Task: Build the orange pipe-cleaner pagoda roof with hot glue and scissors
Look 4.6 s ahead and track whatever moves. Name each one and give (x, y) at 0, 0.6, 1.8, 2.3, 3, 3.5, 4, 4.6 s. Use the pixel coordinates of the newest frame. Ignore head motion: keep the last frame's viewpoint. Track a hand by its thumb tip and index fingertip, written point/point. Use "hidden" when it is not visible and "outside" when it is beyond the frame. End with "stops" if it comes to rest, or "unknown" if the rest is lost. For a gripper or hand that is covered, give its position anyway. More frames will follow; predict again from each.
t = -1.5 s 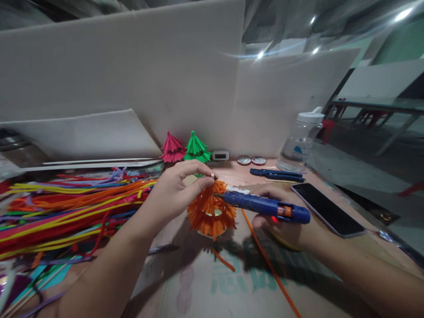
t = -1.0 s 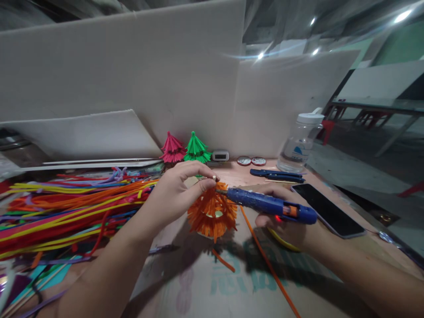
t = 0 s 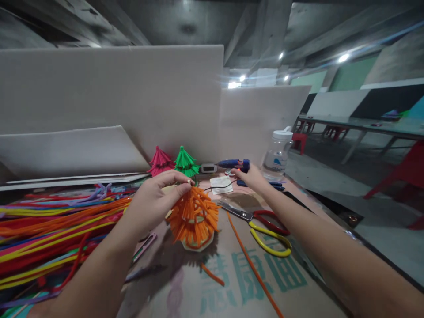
blue hot glue gun: (236, 165) (244, 160) (232, 181) stops
orange pipe-cleaner pagoda: (194, 218) (192, 221) (193, 225) (197, 224) (195, 225) (194, 229) (198, 222) (200, 223)
long orange pipe cleaner: (252, 264) (252, 264) (252, 264) (263, 302) hidden hidden hidden (236, 247)
left hand: (192, 185)/(189, 188) (190, 186)/(189, 190) (192, 188)/(191, 191) (196, 186)/(196, 188) (190, 182)/(194, 176) (200, 195)/(201, 198) (196, 188)/(196, 189) (201, 190)/(201, 194)
right hand: (232, 171)/(235, 169) (241, 165)/(236, 176) (231, 183)/(231, 180) (232, 221)/(240, 226) (229, 209)/(234, 212) (210, 219)/(214, 224) (215, 216)/(220, 221) (213, 222)/(217, 226)

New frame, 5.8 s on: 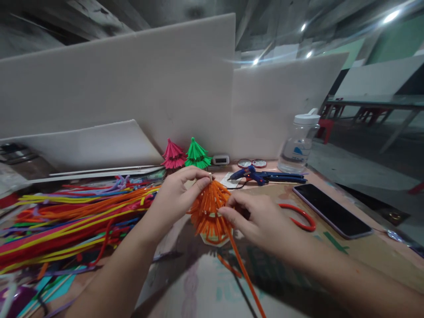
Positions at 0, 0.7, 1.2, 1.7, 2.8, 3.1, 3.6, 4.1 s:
long orange pipe cleaner: (237, 252) (231, 258) (228, 257) (227, 255) (220, 256) (220, 255) (219, 257) (214, 266)
scissors with red and yellow handles: (291, 216) (291, 216) (291, 216) (291, 216) (291, 216) (291, 216) (291, 216) (277, 227)
left hand: (211, 179)/(213, 182) (211, 178)/(212, 181) (213, 190)/(211, 181) (215, 202)/(214, 177) (213, 182)/(212, 178) (216, 195)/(214, 178) (215, 196)/(215, 176) (203, 181)/(207, 169)
right hand: (222, 209)/(227, 219) (214, 223)/(220, 242) (214, 223)/(217, 241) (215, 221)/(223, 239) (220, 224)/(223, 238) (221, 215)/(226, 225) (226, 211)/(214, 209) (263, 204)/(270, 209)

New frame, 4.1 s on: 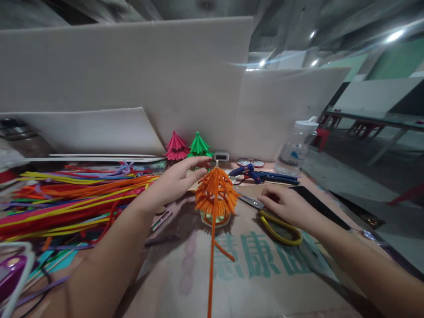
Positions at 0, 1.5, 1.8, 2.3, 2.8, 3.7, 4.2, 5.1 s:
orange pipe-cleaner pagoda: (216, 196) (222, 195) (225, 196) (227, 199) (228, 199) (217, 192) stops
long orange pipe cleaner: (213, 246) (225, 252) (230, 254) (234, 256) (228, 254) (198, 266) (198, 266) (186, 133)
scissors with red and yellow handles: (270, 218) (298, 225) (297, 227) (295, 227) (295, 228) (291, 207) (264, 207) (268, 210)
left hand: (208, 171)/(211, 161) (212, 213)/(212, 206) (211, 213)/(213, 207) (213, 216)/(214, 208) (212, 216)/(214, 208) (213, 209)/(210, 203) (200, 214)/(197, 222) (198, 141)/(197, 145)
right hand: (259, 198)/(265, 203) (290, 240)/(280, 224) (286, 242)/(279, 229) (291, 241)/(275, 227) (282, 242)/(273, 226) (269, 211)/(266, 200) (264, 208)/(262, 200) (264, 179)/(260, 175)

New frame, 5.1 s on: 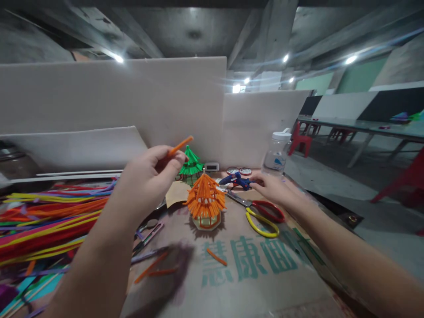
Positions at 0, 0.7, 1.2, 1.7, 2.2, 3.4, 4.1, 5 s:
blue hot glue gun: (236, 180) (234, 174) (244, 152) (233, 171) (228, 180) stops
orange pipe-cleaner pagoda: (206, 202) (203, 202) (198, 206) (198, 208) stops
long orange pipe cleaner: (174, 152) (196, 168) (193, 165) (189, 165) (189, 168) stops
left hand: (184, 158)/(184, 161) (202, 171)/(205, 173) (199, 169)/(203, 175) (198, 174)/(197, 178) (202, 177)/(201, 180) stops
right hand: (249, 186)/(247, 183) (234, 180)/(236, 179) (238, 161)/(238, 159) (239, 185)/(237, 191) (229, 198)/(237, 199) (228, 200)/(238, 201) stops

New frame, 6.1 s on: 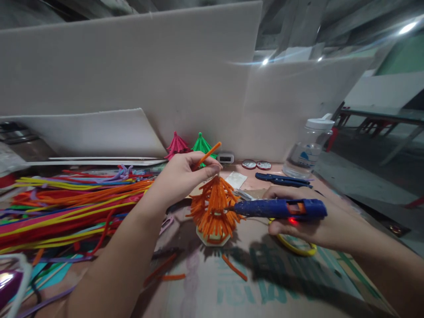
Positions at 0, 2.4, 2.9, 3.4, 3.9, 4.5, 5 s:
blue hot glue gun: (280, 208) (283, 198) (287, 195) (290, 192) (282, 197) stops
long orange pipe cleaner: (207, 155) (211, 158) (215, 159) (211, 158) (209, 156) (211, 157) (213, 158)
left hand: (220, 168)/(218, 170) (223, 172)/(223, 175) (225, 173)/(226, 177) (223, 172)/(223, 175) (223, 170)/(221, 173) (222, 172)/(223, 174) (225, 173)/(225, 177)
right hand: (259, 228)/(274, 217) (263, 217)/(274, 208) unknown

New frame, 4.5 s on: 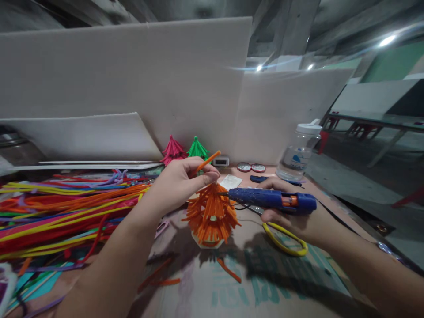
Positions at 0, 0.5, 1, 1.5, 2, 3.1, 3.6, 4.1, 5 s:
blue hot glue gun: (272, 199) (273, 198) (274, 196) (283, 192) (274, 204) (272, 208) (272, 202) (255, 170) (245, 179)
long orange pipe cleaner: (206, 162) (207, 163) (208, 164) (204, 160) (203, 160) (204, 160) (205, 161) (162, 174) (229, 256)
left hand: (217, 176)/(217, 178) (219, 177)/(219, 181) (220, 176)/(219, 181) (217, 174)/(216, 177) (216, 173)/(213, 176) (218, 174)/(214, 178) (217, 174)/(216, 177) (174, 132)/(180, 154) (225, 195)/(221, 209)
right hand: (253, 217)/(260, 201) (257, 214)/(263, 203) (259, 214)/(264, 204) (270, 208)/(265, 197) (259, 223)/(262, 205) (255, 228)/(261, 209) (258, 222)/(263, 208) (251, 176)/(255, 173) (260, 173)/(256, 187)

